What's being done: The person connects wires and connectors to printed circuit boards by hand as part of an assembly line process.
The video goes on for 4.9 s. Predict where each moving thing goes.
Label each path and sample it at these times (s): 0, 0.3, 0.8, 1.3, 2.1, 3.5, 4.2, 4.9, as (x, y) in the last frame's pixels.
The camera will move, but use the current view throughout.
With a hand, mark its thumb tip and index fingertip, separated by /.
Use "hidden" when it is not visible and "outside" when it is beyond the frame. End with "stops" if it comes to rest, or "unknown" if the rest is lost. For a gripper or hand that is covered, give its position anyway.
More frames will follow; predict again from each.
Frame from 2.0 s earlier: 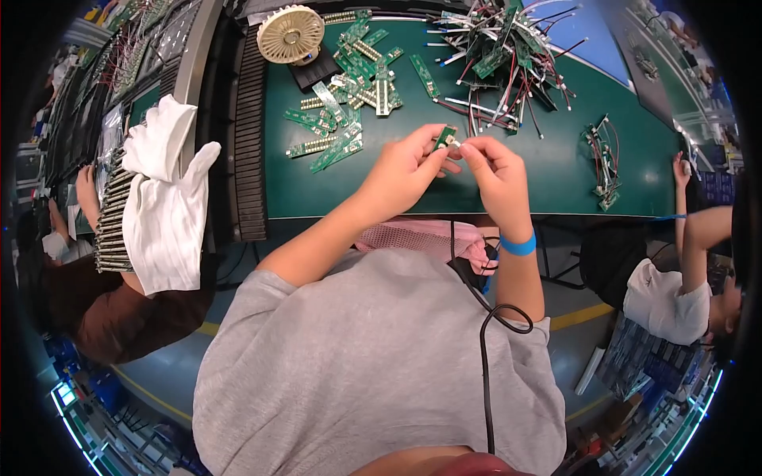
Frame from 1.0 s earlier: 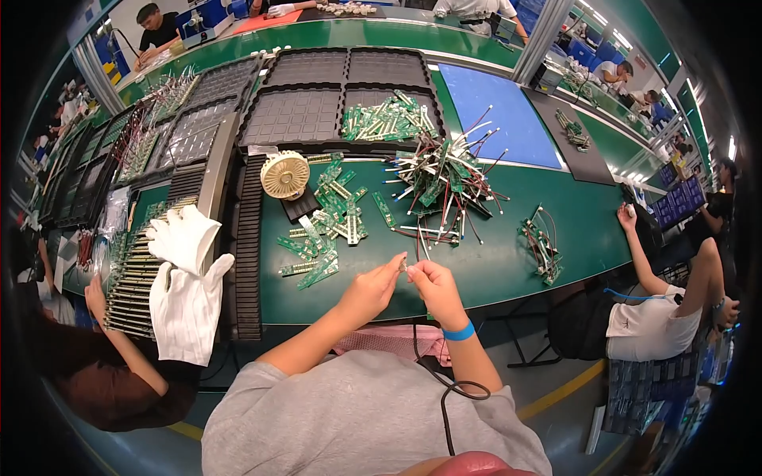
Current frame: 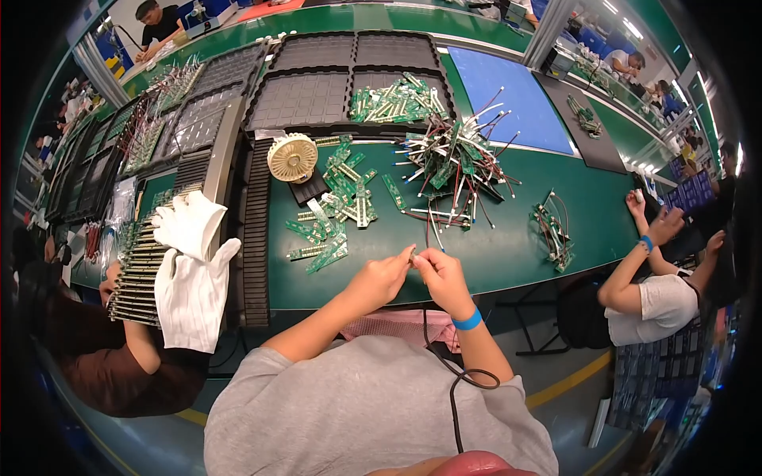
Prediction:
narrow green circuit board: (412, 256) (411, 263) (407, 269) (395, 264) (395, 262) (416, 256) stops
green circuit board with wires: (415, 292) (405, 290) (415, 295) (424, 265) (430, 271) (436, 286) (435, 295) (435, 296)
left hand: (406, 271)/(413, 247) (411, 273)/(414, 254) (409, 278)/(407, 261) (400, 264)/(395, 248) (395, 255)/(391, 246) (400, 247)/(399, 243) stops
right hand: (417, 258)/(417, 264) (416, 265)/(423, 269) (415, 264)/(421, 270) (440, 243)/(439, 223) (437, 248)/(445, 243) (428, 260)/(429, 259) stops

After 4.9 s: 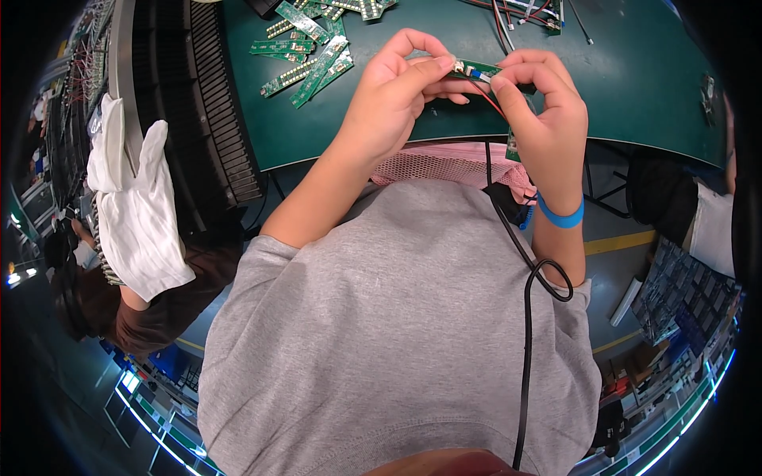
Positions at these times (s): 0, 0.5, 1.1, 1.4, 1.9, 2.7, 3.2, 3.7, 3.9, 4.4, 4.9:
narrow green circuit board: (476, 70) (476, 71) (451, 61) (439, 32) (433, 17) stops
green circuit board with wires: (513, 144) (510, 146) (503, 122) (479, 111) (473, 105) stops
narrow green circuit board: hidden hidden hidden hidden hidden hidden hidden (455, 49) (471, 57) (504, 51) (506, 60)
left hand: (443, 57)/(444, 50) (443, 60)/(445, 51) (465, 68)/(457, 57) (442, 33)/(434, 7) (360, 8)/outside (356, 2)/outside outside (454, 21)/(457, 36) (474, 26)/(473, 41) (494, 55)/(476, 53) (495, 77)/(496, 46)
right hand: (504, 81)/(508, 79) (499, 82)/(504, 78) (481, 79)/(490, 76) (544, 28)/outside unknown

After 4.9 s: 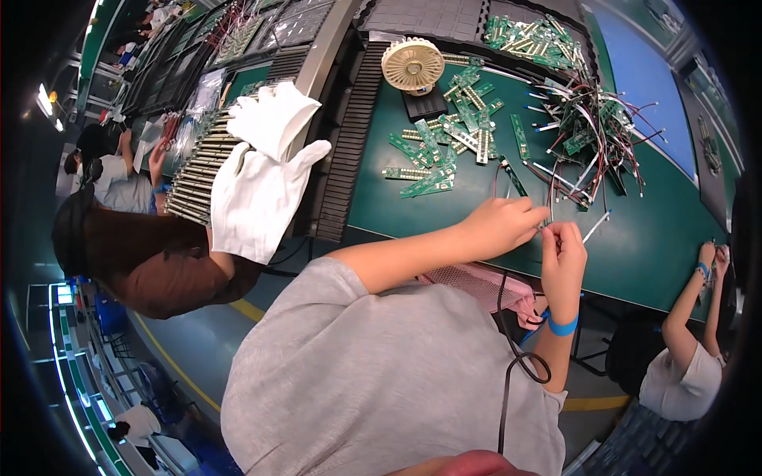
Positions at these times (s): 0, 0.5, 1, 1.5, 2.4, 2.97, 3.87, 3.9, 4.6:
narrow green circuit board: (545, 223) (529, 229) (529, 232) (538, 241) (536, 238) (535, 236) (525, 215) (524, 210) (509, 187)
green circuit board with wires: hidden (522, 260) (557, 247) (545, 269) (537, 277) (536, 277) (528, 263) (528, 262) (515, 237)
left hand: (535, 232)/(543, 212) (523, 237)/(511, 226) (530, 236)/(525, 219) (533, 222)/(530, 217) unknown
right hand: (549, 230)/(550, 232) (535, 228)/(538, 229) (601, 233)/(605, 228) (560, 239)/(555, 242) (545, 244)/(538, 242) (545, 244)/(538, 245) (532, 232)/(534, 233) (532, 230)/(535, 230) (550, 194)/(546, 182)

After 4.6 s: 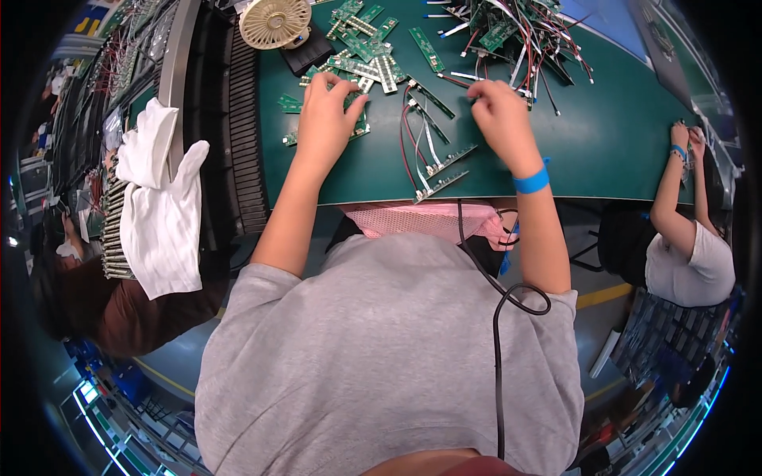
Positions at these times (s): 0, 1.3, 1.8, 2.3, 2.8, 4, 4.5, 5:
narrow green circuit board: hidden (328, 104) (462, 121) (469, 131) (460, 133) (460, 143) (474, 147) (470, 147)
green circuit board with wires: hidden (505, 153) (485, 172) (489, 172) hidden (503, 183) (502, 225) (491, 212)
left hand: (364, 104)/(355, 85) (342, 107)/(332, 99) (466, 132)/(476, 101) (463, 140)/(480, 112) (467, 145)/(464, 120) (470, 151)/(470, 128) (470, 148)/(480, 131) (467, 146)/(481, 129)
right hand: (481, 100)/(472, 89) (518, 114)/(504, 104) (480, 129)/(476, 133) (481, 133)/(478, 143) (472, 139)/(476, 145) (509, 149)/(502, 154) (499, 174)/(498, 178) (499, 171)/(492, 180)

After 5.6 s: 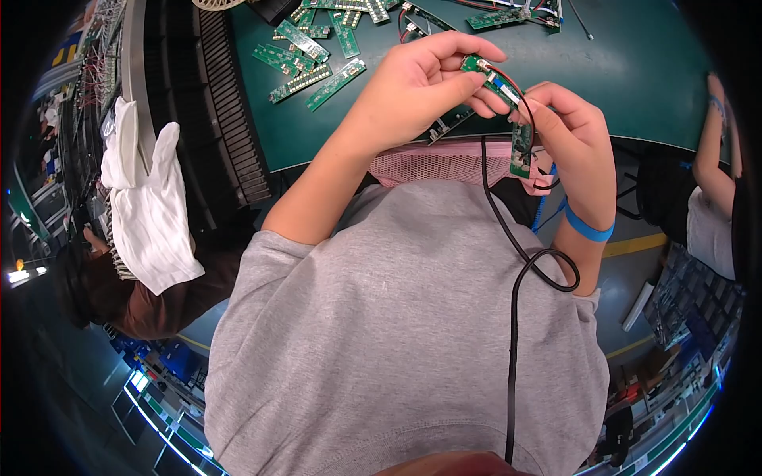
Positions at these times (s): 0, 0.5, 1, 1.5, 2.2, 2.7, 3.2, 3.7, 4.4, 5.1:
narrow green circuit board: (493, 79) (490, 81) (458, 40) (425, 34) (425, 34) (425, 34) (425, 34) (425, 34) (425, 34) hidden
green circuit board with wires: (522, 150) (523, 146) (505, 95) (505, 76) (505, 76) hidden hidden hidden hidden hidden
narrow green circuit board: hidden hidden hidden hidden (402, 84) (504, 50) (511, 57) (512, 57) (493, 77) (482, 57)
green circuit board with wires: hidden hidden hidden hidden (563, 39) hidden hidden hidden (527, 85) (530, 103)
left hand: (483, 78)/(499, 56) (489, 84)/(496, 62) (455, 40)/(441, 11) (343, 76)/(332, 55) (402, 49)/(390, 11) (506, 66)/(508, 22) (498, 63)/(505, 20) (504, 70)/(501, 37) (502, 80)/(493, 50) (477, 56)/(477, 32)
right hand: (529, 103)/(519, 113) (522, 101)/(516, 109) (516, 47)/(525, 30) outside (560, 10)/outside (530, 62)/(532, 61) (525, 55)/(534, 65) (519, 56)/(530, 64) (580, 78)/(582, 92) (547, 69)/(534, 60)

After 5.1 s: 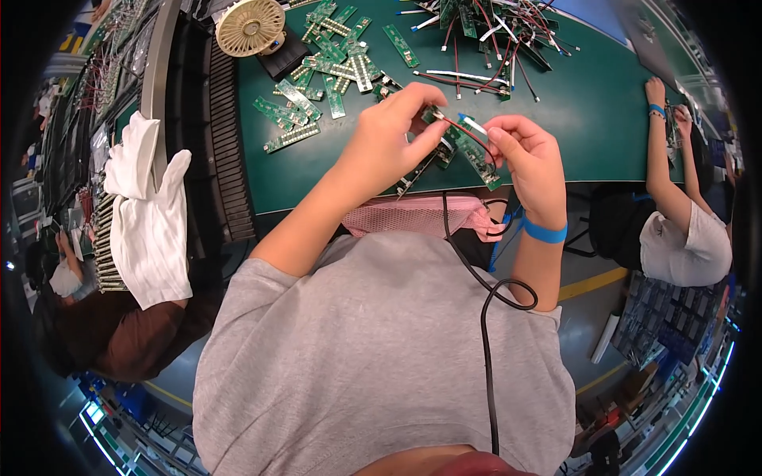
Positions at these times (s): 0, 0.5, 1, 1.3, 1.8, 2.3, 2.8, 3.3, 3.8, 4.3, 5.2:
narrow green circuit board: (442, 125) (439, 119) (446, 122) (444, 124) (443, 124) (444, 126) (418, 110) (400, 93) stops
green circuit board with wires: (479, 161) (481, 157) (478, 176) (474, 177) (469, 177) (468, 175) (448, 170) (434, 150) stops
narrow green circuit board: hidden hidden hidden hidden hidden hidden hidden hidden hidden (317, 103) (461, 112)
green circuit board with wires: hidden hidden hidden hidden hidden hidden hidden (501, 90) (490, 89) (502, 126) (479, 143)
left hand: (438, 124)/(440, 105) (424, 123)/(431, 102) (431, 129)/(439, 102) (432, 130)/(440, 102) (429, 133)/(437, 104) (430, 136)/(439, 112) (412, 112)/(406, 92) (310, 130)/(302, 109) (317, 109)/(298, 101) (324, 112)/(308, 108) (463, 131)/(464, 92)
right hand: (493, 132)/(484, 125) (483, 138)/(481, 136) (477, 131)/(484, 130) (477, 132)/(486, 131) (473, 132)/(482, 131) (472, 136)/(480, 133) (444, 126)/(452, 121) (445, 89)/(443, 75) (548, 71)/(547, 67) (547, 88)/(534, 80) (483, 117)/(478, 120)

